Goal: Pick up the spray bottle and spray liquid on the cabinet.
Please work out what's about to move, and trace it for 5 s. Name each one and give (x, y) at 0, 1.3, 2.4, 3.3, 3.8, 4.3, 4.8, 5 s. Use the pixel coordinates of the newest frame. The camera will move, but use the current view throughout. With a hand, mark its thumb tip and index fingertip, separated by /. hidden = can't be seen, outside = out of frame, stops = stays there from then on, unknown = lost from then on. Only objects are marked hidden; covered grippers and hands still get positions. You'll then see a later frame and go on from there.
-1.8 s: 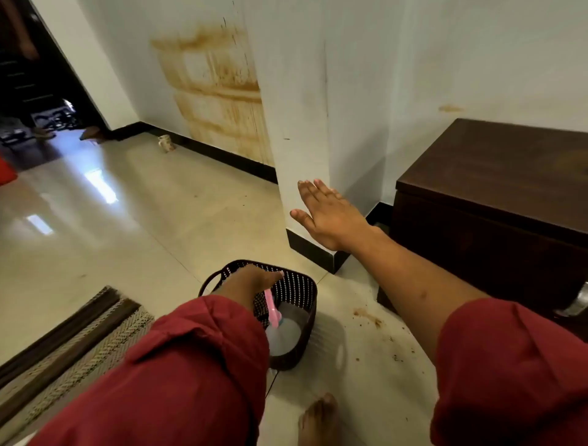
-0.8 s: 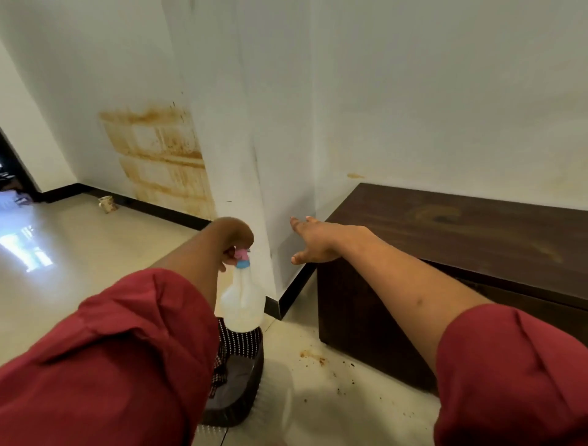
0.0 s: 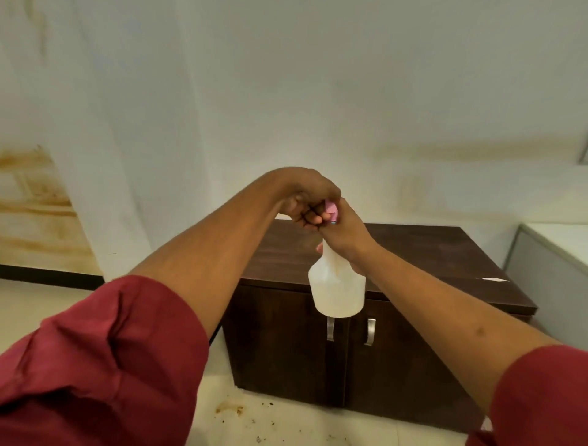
translucent spray bottle with pink trigger: (336, 271) (377, 308) (410, 336) (453, 325) (471, 327) (514, 389) outside outside
left hand: (334, 203)/(333, 219) (216, 259)/(214, 260) (280, 253)/(281, 239) (354, 251)/(347, 238) (372, 254)/(365, 240) (415, 328)/(425, 303) (373, 382)/(382, 371) (348, 378)/(355, 370)
right hand: (312, 220)/(314, 209) (351, 251)/(352, 260) (355, 282)/(360, 293) (432, 254)/(435, 263) (464, 258)/(467, 266) (475, 304)/(477, 313) (442, 366)/(443, 372) (458, 408)/(452, 425)

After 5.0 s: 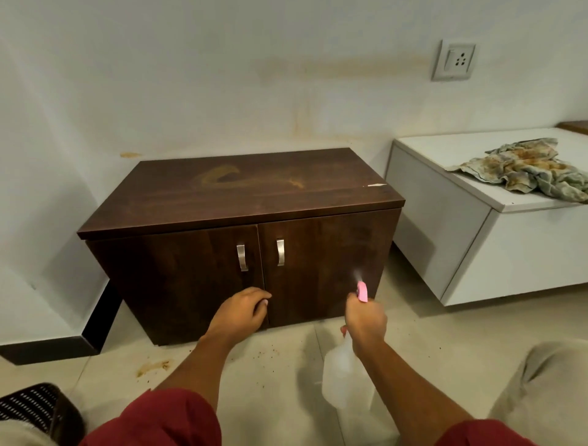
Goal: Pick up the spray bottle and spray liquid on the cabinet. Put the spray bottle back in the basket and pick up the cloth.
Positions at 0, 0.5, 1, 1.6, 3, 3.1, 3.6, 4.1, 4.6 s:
translucent spray bottle with pink trigger: (350, 360) (279, 362) (263, 394) (119, 369) outside outside outside outside hidden
brown checkered cloth: hidden outside outside outside outside outside outside (16, 208) (155, 149)
left hand: (266, 299)/(272, 291) (187, 313)/(194, 324) (150, 340)/(161, 346) (5, 413)/(7, 406) unknown
right hand: (355, 293)/(352, 306) (248, 311)/(248, 314) (240, 326)/(242, 336) (88, 335)/(93, 336) outside outside outside outside/(22, 227) (149, 74)/(148, 101)

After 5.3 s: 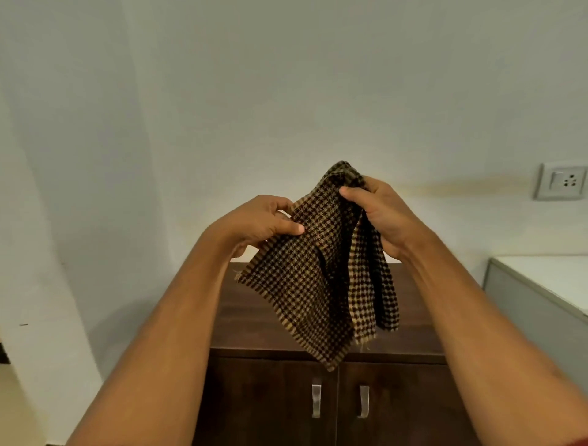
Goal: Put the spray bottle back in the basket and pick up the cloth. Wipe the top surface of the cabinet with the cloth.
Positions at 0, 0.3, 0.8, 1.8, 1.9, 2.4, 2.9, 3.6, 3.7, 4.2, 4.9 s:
brown checkered cloth: (322, 267) (334, 245) (302, 248) (339, 268) (333, 271) (317, 222) (327, 249) (338, 267) (333, 273) (349, 297) (305, 285)
left hand: (301, 224)/(305, 221) (296, 202)/(301, 200) (289, 200)/(301, 184) (328, 221)/(341, 227) (321, 225)/(331, 231) (297, 223)/(307, 209) (303, 230)/(317, 245) (307, 237)/(313, 256) (313, 257)/(312, 263) (275, 264)/(271, 260) (207, 285)/(217, 291)
right hand: (340, 190)/(330, 190) (346, 197)/(332, 184) (294, 226)/(315, 188) (368, 211)/(350, 228) (353, 219)/(333, 244) (339, 227)/(349, 192) (345, 218)/(341, 221) (347, 241)/(338, 255) (338, 267)/(338, 273) (345, 258)/(356, 254) (276, 280)/(289, 270)

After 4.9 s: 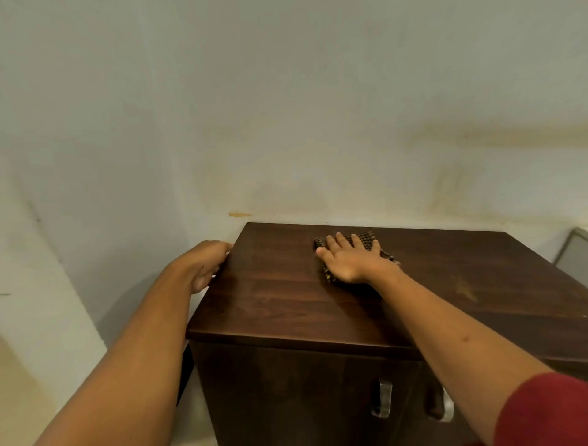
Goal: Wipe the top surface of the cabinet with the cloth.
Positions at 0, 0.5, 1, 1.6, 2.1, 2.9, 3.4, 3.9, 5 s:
brown checkered cloth: (354, 255) (274, 266) (258, 231) (237, 292) (240, 275) (247, 257) (256, 301) (292, 237) (338, 307)
left hand: (232, 250)/(245, 259) (201, 235)/(213, 251) (196, 241)/(212, 252) (168, 210)/(193, 225) (178, 226)/(204, 241) (173, 225)/(198, 239) (212, 221)/(224, 239) (232, 218)/(234, 235) (289, 213)/(282, 235)
right hand: (319, 247)/(330, 235) (238, 258)/(249, 242) (228, 229)/(239, 221) (190, 300)/(191, 281) (202, 273)/(205, 258) (212, 263)/(213, 251) (220, 301)/(219, 275) (267, 229)/(278, 220) (294, 298)/(295, 272)

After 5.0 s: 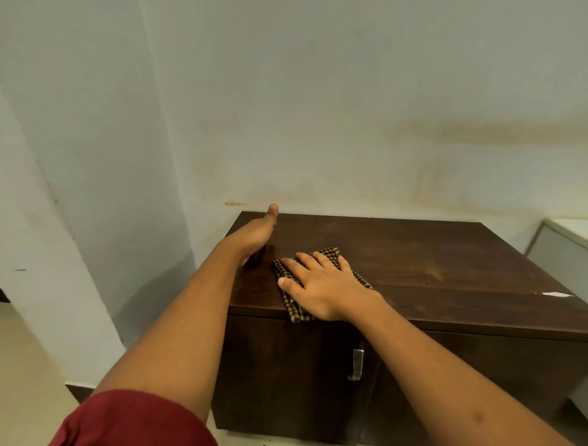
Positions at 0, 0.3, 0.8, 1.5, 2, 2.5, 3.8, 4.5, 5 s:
brown checkered cloth: (319, 283) (324, 244) (326, 223) (369, 298) (356, 236) (357, 232) (386, 235) (410, 263) (442, 297)
left hand: (278, 201)/(273, 222) (293, 212)/(286, 225) (300, 219)/(305, 224) (327, 239)/(312, 230) (305, 235)/(305, 218) (311, 235)/(314, 218) (346, 243)/(349, 232) (362, 238)/(356, 222) (376, 249)/(381, 232)
right hand: (280, 275)/(283, 254) (298, 233)/(304, 222) (300, 216)/(308, 210) (329, 288)/(329, 263) (332, 225)/(338, 217) (332, 225)/(339, 215) (365, 225)/(369, 215) (381, 255)/(381, 240) (409, 280)/(403, 259)

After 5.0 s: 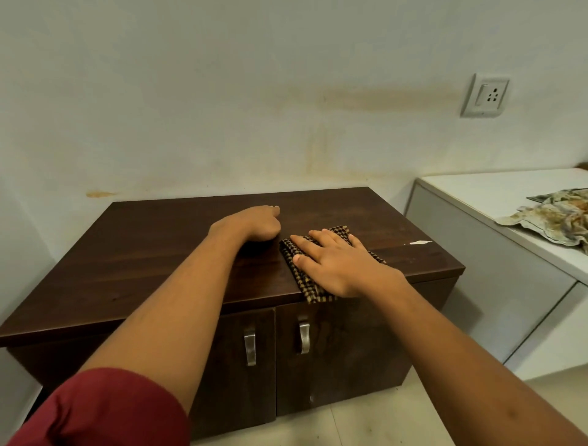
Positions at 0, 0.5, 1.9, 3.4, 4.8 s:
brown checkered cloth: (328, 263) (304, 205) (350, 233) (353, 197) (284, 270)
left hand: (267, 225)/(273, 206) (277, 221)/(277, 225) (315, 224)/(305, 210) (321, 227)/(307, 211) (249, 216)/(249, 221)
right hand: (295, 253)/(292, 232) (284, 198)/(286, 189) (325, 220)/(321, 207) (341, 192)/(342, 182) (237, 269)/(246, 242)

